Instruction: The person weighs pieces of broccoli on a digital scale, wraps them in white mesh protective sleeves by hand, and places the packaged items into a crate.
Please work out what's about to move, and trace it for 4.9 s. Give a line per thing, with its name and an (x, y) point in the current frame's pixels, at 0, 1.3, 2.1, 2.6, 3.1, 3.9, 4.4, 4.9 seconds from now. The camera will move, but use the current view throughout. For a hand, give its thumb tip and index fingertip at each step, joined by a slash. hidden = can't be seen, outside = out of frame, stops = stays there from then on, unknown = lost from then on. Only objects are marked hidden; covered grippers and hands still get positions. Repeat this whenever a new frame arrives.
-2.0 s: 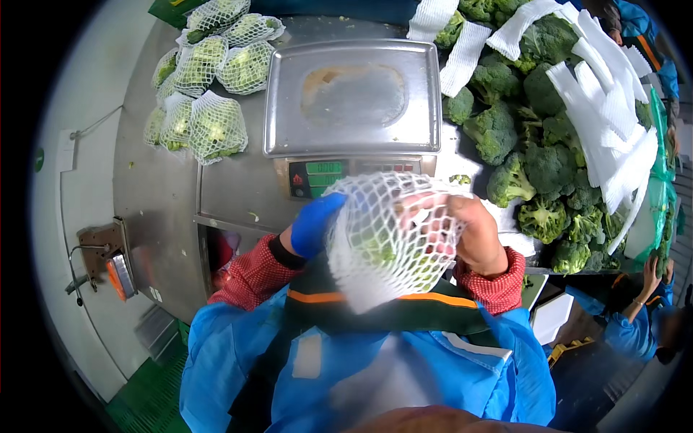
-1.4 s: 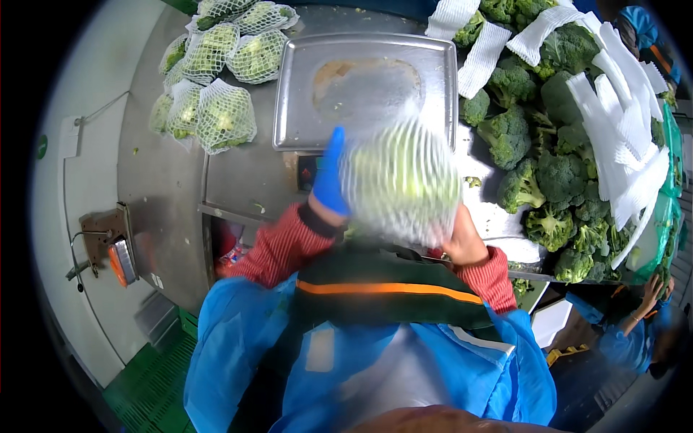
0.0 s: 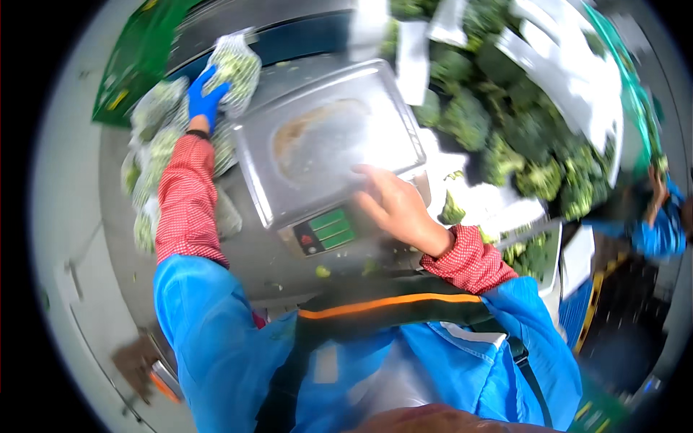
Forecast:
broccoli in white mesh sleeve: (233, 71) (246, 85) stops
broccoli head: (501, 160) (501, 160) (501, 160) (501, 160) (501, 160) (501, 160) (501, 160) (417, 265)
white mesh sleeve: (413, 62) (413, 62) (373, 245) (369, 269) (356, 278) (421, 243) (391, 127) (414, 260)
left hand: (225, 86)/(214, 69) (393, 238)/(401, 230) (389, 179)/(400, 163) (378, 205)/(390, 191) (375, 219)/(380, 208) (387, 249)/(394, 223) (347, 100)/(354, 111) (361, 242)/(371, 223)
right hand: (360, 199)/(360, 170) (437, 102)/(423, 80) (423, 165)/(430, 158) (397, 194)/(396, 186) (393, 207)/(395, 199) (446, 212)/(425, 196) (440, 106)/(419, 115) (442, 231)/(415, 217)

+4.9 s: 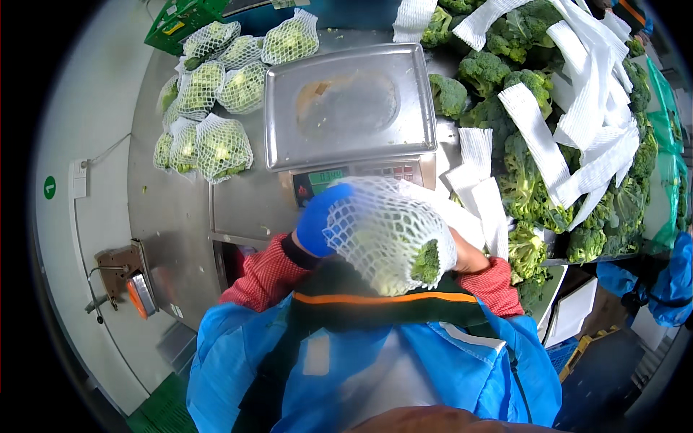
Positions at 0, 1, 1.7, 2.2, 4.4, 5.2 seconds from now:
broccoli head: (395, 244) (357, 96) (252, 23) stops
white mesh sleeve: (388, 233) (365, 96) (252, 23) stops
broccoli head: hidden hidden hidden (541, 203) (397, 117) (412, 200)
white mesh sleeve: hidden hidden hidden hidden (430, 218) (411, 194)
left hand: (348, 204)/(363, 189) (337, 92)/(341, 77) (244, 53)/(238, 42) (387, 179)/(394, 175) (396, 205)/(404, 193) (353, 162)/(384, 153)
right hand: (430, 218)/(410, 197) (386, 141)/(403, 104) (484, 190)/(504, 189) (545, 175)/(543, 181) (470, 183)/(448, 165) (474, 166)/(450, 170)

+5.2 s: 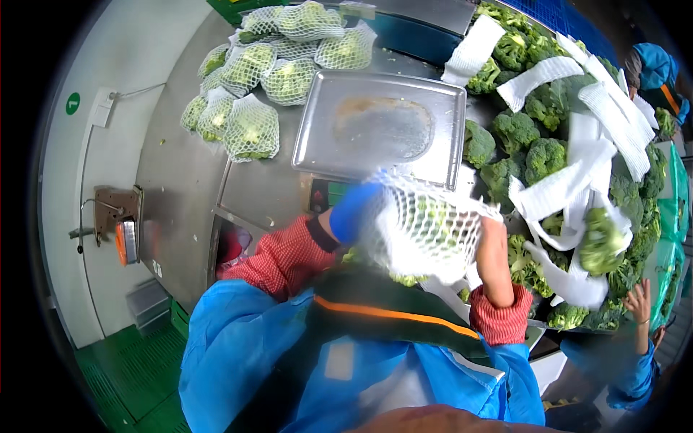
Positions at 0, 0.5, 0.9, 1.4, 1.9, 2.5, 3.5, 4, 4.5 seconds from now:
broccoli head: (422, 233) (403, 270) (405, 153) (406, 141) (220, 53) (207, 84) stops
white mesh sleeve: (424, 227) (397, 265) (405, 151) (405, 141) (220, 53) (207, 84) stops
broccoli head: hidden (522, 235) (522, 235) (522, 235) (522, 235) (530, 230) (408, 145) stops
white mesh sleeve: hidden (514, 200) (514, 200) (514, 200) (514, 200) (514, 200) (515, 155) (439, 255) (386, 251)
left hand: (376, 183)/(405, 183) (376, 228)/(393, 215) (378, 194)/(383, 200) (377, 123)/(386, 110) (215, 63)/(217, 56) (252, 87)/(247, 74) (420, 240)/(437, 229) (460, 221)/(465, 218) (403, 197)/(424, 190)
right hand: (484, 216)/(461, 214) (438, 254)/(423, 235) (440, 181)/(414, 186) (433, 164)/(443, 147) (387, 204)/(395, 180) (510, 241)/(536, 222) (510, 155)/(519, 154) (462, 206)/(473, 195) (420, 233)/(417, 229)

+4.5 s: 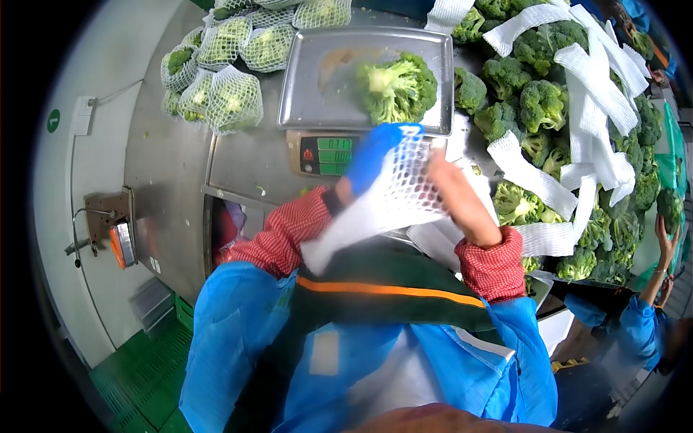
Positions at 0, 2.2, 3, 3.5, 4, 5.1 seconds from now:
broccoli head: (397, 89) (222, 12) (210, 23) stops
white mesh sleeve: (384, 197) (222, 12) (210, 23) stops
broccoli head: hidden (532, 175) (427, 107) (394, 91) stops
white mesh sleeve: hidden hidden (590, 110) (593, 108) (576, 97) (347, 222)
left hand: (396, 143)/(419, 136) (193, 27)/(214, 12) (337, 108)/(358, 103) (424, 190)/(441, 187) (469, 175)/(480, 166) (378, 147)/(401, 151)
right hand: (419, 178)/(416, 175) (416, 146)/(428, 137) (437, 108)/(460, 98) (566, 117)/(583, 130) (553, 119)/(561, 124) (418, 142)/(424, 145)

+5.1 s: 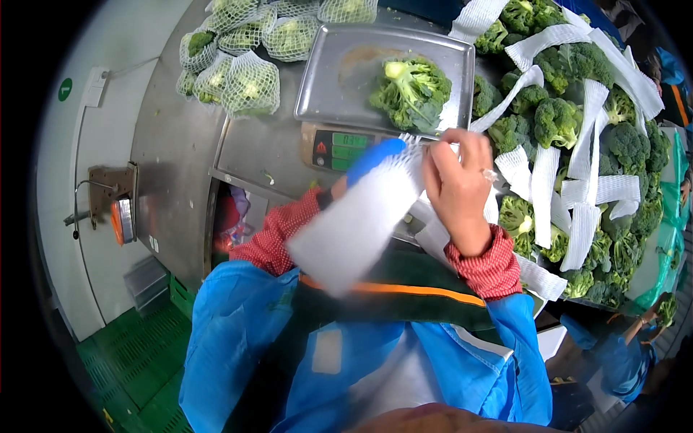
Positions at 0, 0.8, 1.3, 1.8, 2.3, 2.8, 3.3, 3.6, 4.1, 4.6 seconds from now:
broccoli head: (412, 93) (412, 93) (396, 164) (306, 152) (233, 135) (251, 144) (251, 144) hidden hidden hidden
white mesh sleeve: (360, 216) (420, 81) (397, 159) (305, 152) (233, 135) (251, 144) (251, 144) hidden hidden hidden
broccoli head: (516, 216) (516, 216) (516, 216) (516, 216) (518, 218) (508, 214) (424, 84) (468, 133) (459, 127) (459, 127)
left hand: (395, 146)/(417, 153) (382, 60)/(384, 58) (359, 104)/(381, 104) (268, 147)/(285, 131) (216, 127)/(204, 117) (408, 188)/(417, 189) (373, 191)/(380, 184) (395, 204)/(404, 196) (430, 251)/(433, 248) (436, 282)/(437, 286)
right hand: (437, 145)/(442, 149) (474, 97)/(469, 93) (447, 147)/(431, 139) (338, 149)/(324, 163) (513, 223)/(532, 222) (532, 219)/(528, 210) (404, 114)/(410, 104) (458, 223)/(474, 224) (481, 282)/(482, 285) (481, 305)/(483, 304)

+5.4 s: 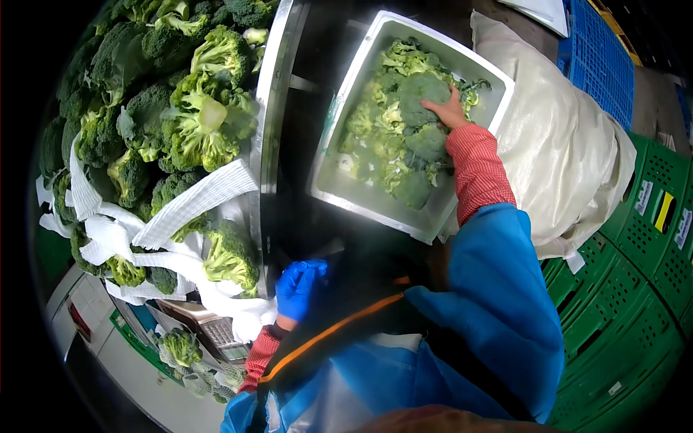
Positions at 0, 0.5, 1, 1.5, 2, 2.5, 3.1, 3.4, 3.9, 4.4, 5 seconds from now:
broccoli head: (422, 95) (429, 105) (371, 190) (353, 210) (370, 186) (370, 186) hidden hidden hidden hidden hidden
broccoli head: (412, 187) (412, 187) (412, 187) (412, 187) (412, 187) (415, 185) (377, 211) (286, 294) (187, 282) (182, 337) (182, 337)
white mesh sleeve: (246, 320) (246, 320) (246, 320) (246, 320) (246, 320) (246, 320) (246, 320) (246, 320) (246, 320) (248, 320) (227, 362)
left hand: (314, 271)/(321, 269) (311, 266)/(316, 260) (347, 201)/(335, 158) (312, 213)/(315, 185) (333, 235)/(339, 218) (347, 239)/(355, 229) (338, 240)/(330, 208) (296, 290)/(275, 250) (256, 351)/(254, 329) (262, 356)/(268, 343) (189, 351)/(188, 336)
right hand: (421, 103)/(452, 81) (450, 104)/(444, 102) (385, 215)/(376, 181) (397, 158)/(364, 161) (419, 152)/(430, 118) (411, 202)/(412, 171) (405, 192)/(381, 163) (313, 258)/(278, 216) (187, 246)/(171, 222) (241, 311)/(231, 310) (182, 342)/(174, 338)

